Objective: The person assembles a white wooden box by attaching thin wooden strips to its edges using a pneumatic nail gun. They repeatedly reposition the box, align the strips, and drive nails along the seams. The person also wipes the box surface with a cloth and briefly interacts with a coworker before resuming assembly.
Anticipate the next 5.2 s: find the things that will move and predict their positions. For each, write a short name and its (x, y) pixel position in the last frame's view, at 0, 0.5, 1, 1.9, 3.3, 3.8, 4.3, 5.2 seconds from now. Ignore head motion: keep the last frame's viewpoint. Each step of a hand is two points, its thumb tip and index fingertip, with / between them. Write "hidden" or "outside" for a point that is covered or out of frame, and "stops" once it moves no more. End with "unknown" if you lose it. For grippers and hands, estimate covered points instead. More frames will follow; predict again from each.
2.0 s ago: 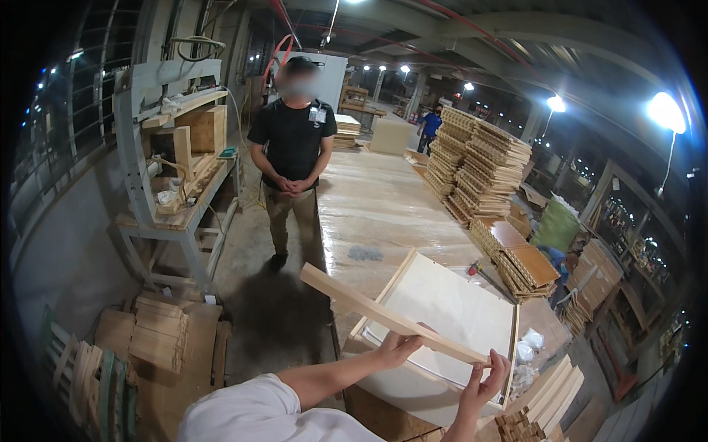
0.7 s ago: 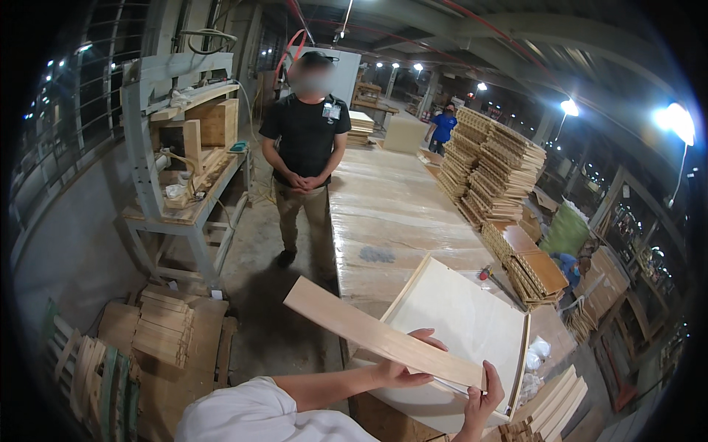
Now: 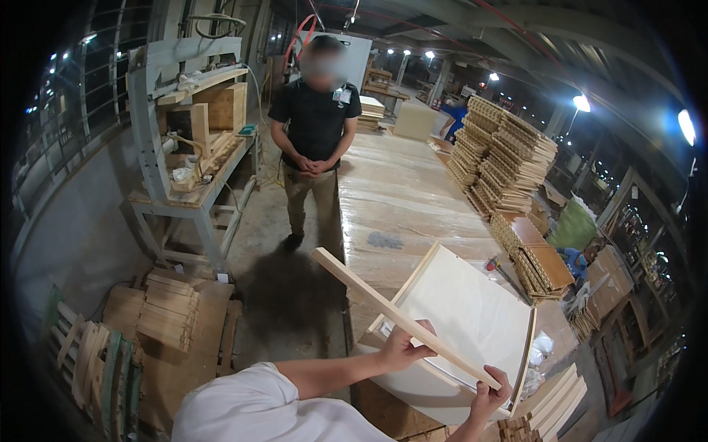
thin wooden strip: (409, 325) (408, 327) (406, 328) (409, 331) (412, 331) (426, 324) (438, 324) (465, 357)
left hand: (435, 350)/(431, 343) (422, 344)/(434, 325) (417, 350)/(433, 327) (419, 350)/(434, 327) (419, 348)/(433, 325) (406, 305)/(416, 285) (355, 250)/(357, 233) (405, 331)/(413, 304)
right hand: (478, 379)/(486, 369) (479, 378)/(491, 368) (476, 379)/(493, 369) (477, 381)/(492, 370) (479, 380)/(494, 370) (487, 381)/(499, 372) (505, 379)/(522, 367) (546, 399)/(548, 390)

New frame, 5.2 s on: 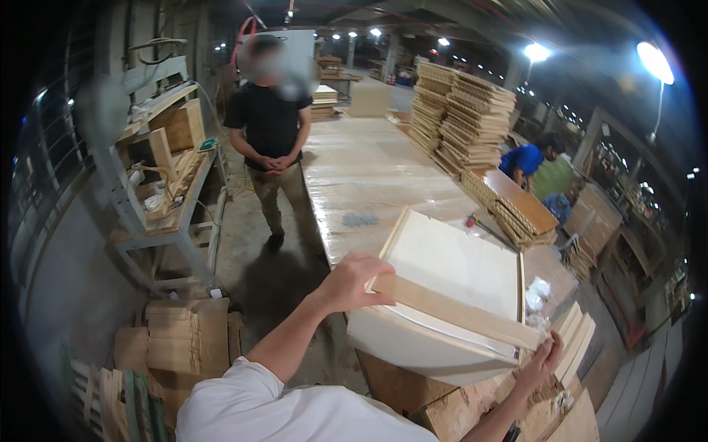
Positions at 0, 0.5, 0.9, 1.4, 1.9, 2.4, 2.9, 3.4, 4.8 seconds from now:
thin wooden strip: (454, 313) (443, 319) (443, 319) (439, 320) (438, 321) (438, 327) (439, 328) (441, 327) (443, 324)
left hand: (386, 299)/(388, 271) (373, 301)/(374, 280) (366, 298)/(368, 277) (365, 305)/(369, 281) (374, 318)/(378, 292) (375, 324)/(379, 293) (403, 324)/(410, 288) (425, 313)/(429, 281) (379, 311)/(388, 276)
right hand: (550, 340)/(550, 331) (517, 333)/(520, 336) (511, 333)/(515, 336) (518, 333)/(515, 333) (522, 328)/(515, 338) (513, 334)/(511, 344) (478, 319)/(501, 297) (469, 306)/(493, 284) (389, 274)/(419, 247)

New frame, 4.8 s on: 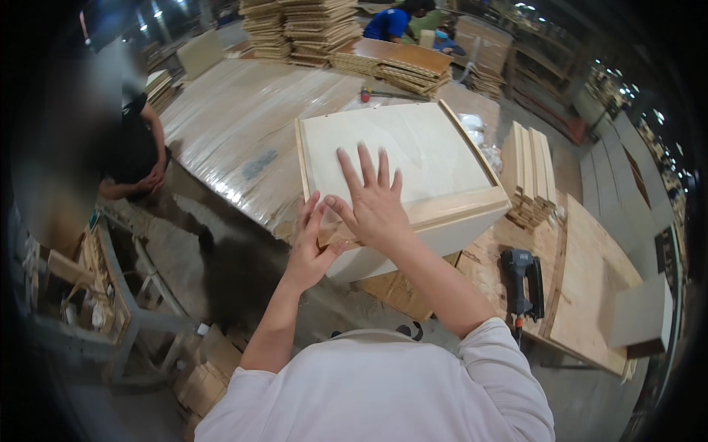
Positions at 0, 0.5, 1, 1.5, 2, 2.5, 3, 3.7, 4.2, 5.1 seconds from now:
thin wooden strip: (418, 214) (412, 212) (432, 211) (428, 207) (428, 205) (434, 200) (423, 208) (421, 207) (430, 214) (417, 210)
left hand: (345, 242)/(328, 203) (348, 242)/(340, 220) (344, 235)/(338, 216) (349, 239)/(343, 218) (358, 229)/(349, 215) (359, 229)/(347, 217) (360, 227)/(349, 216) (359, 237)/(347, 217) (360, 235)/(346, 218) (358, 258)/(360, 213)
right hand: (330, 202)/(341, 153) (331, 200)/(357, 142) (346, 186)/(377, 142) (371, 240)/(383, 211) (367, 228)/(381, 210) (367, 227)/(384, 209) (369, 222)/(387, 204) (390, 225)/(415, 206) (407, 209)/(427, 168) (417, 205)/(430, 200)

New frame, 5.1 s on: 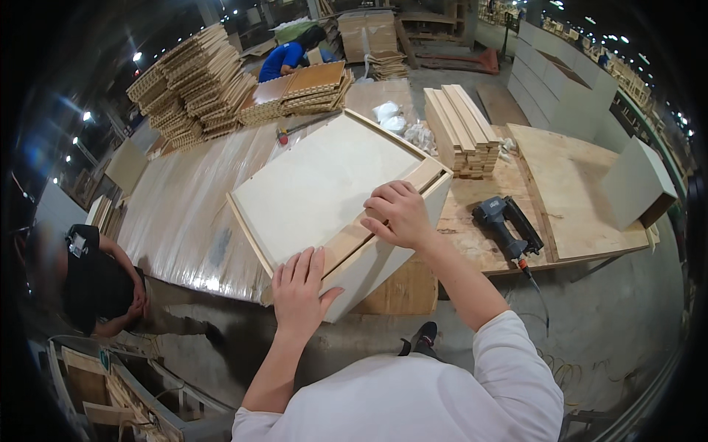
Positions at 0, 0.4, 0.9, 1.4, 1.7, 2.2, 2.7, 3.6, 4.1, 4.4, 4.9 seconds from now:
thin wooden strip: (365, 224) (363, 229) (352, 236) (361, 228) (351, 236) (333, 240) (325, 237) stops
white wooden box: (340, 206) (340, 206) (340, 206) (334, 210) (327, 214) (316, 218) (314, 217) (317, 214) (309, 218) stops
left hand: (338, 292)/(318, 253) (338, 289)/(319, 256) (315, 289)/(300, 257) (339, 263)/(309, 226) (335, 269)/(306, 247) (327, 246)/(307, 234) (272, 196)/(251, 174) (396, 212)/(389, 201) (391, 213)/(386, 204) (395, 209)/(387, 200) (402, 207)/(387, 197)
right hand: (363, 220)/(373, 209) (364, 217)/(376, 217) (348, 212)/(359, 201) (361, 176)/(366, 142) (374, 197)/(380, 175) (361, 246)/(374, 208) (338, 142)/(347, 102) (495, 239)/(503, 221) stops

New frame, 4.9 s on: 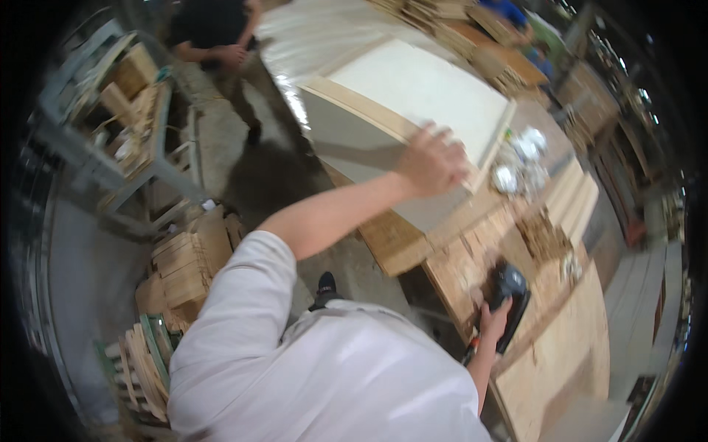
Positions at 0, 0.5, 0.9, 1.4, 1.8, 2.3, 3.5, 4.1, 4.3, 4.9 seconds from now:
thin wooden strip: (385, 119) (399, 125) stops
left hand: (461, 171)/(460, 153) (441, 150)/(449, 141) (439, 149)/(447, 141) (441, 148)/(448, 141) (452, 165)/(458, 148) (268, 184)/(272, 172) unknown
right hand: (484, 305)/(510, 296) (589, 328)/(589, 307) (619, 397)/(633, 392) unknown

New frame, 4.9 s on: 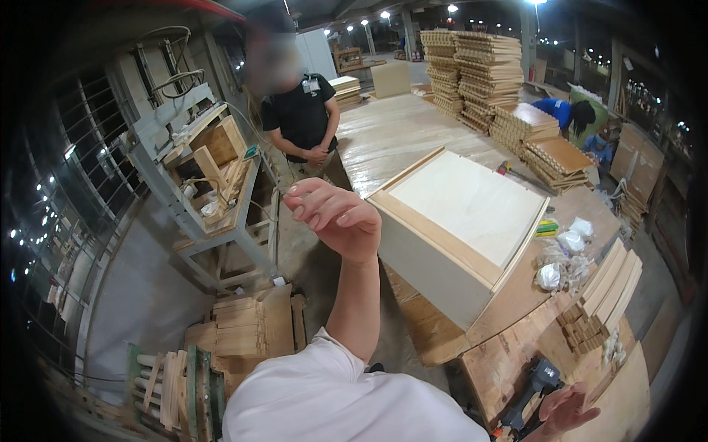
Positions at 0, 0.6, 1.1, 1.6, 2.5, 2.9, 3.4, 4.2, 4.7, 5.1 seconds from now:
left hand: (291, 200)/(286, 194) (314, 188)/(346, 149) (452, 206)/(469, 190) (424, 175)/(427, 164) (455, 193)/(456, 180) (482, 227)/(488, 211) (482, 228)/(489, 210) (478, 228)/(485, 212) (470, 244)/(472, 236) (466, 249)/(468, 246)
right hand: (595, 411)/(576, 386) (595, 409)/(575, 385) (596, 407)/(576, 380) (592, 414)/(571, 384) (514, 382)/(515, 351) (441, 335)/(421, 294) (406, 318)/(381, 289) (435, 342)/(423, 318) (527, 389)/(538, 384) (511, 398)/(530, 396)

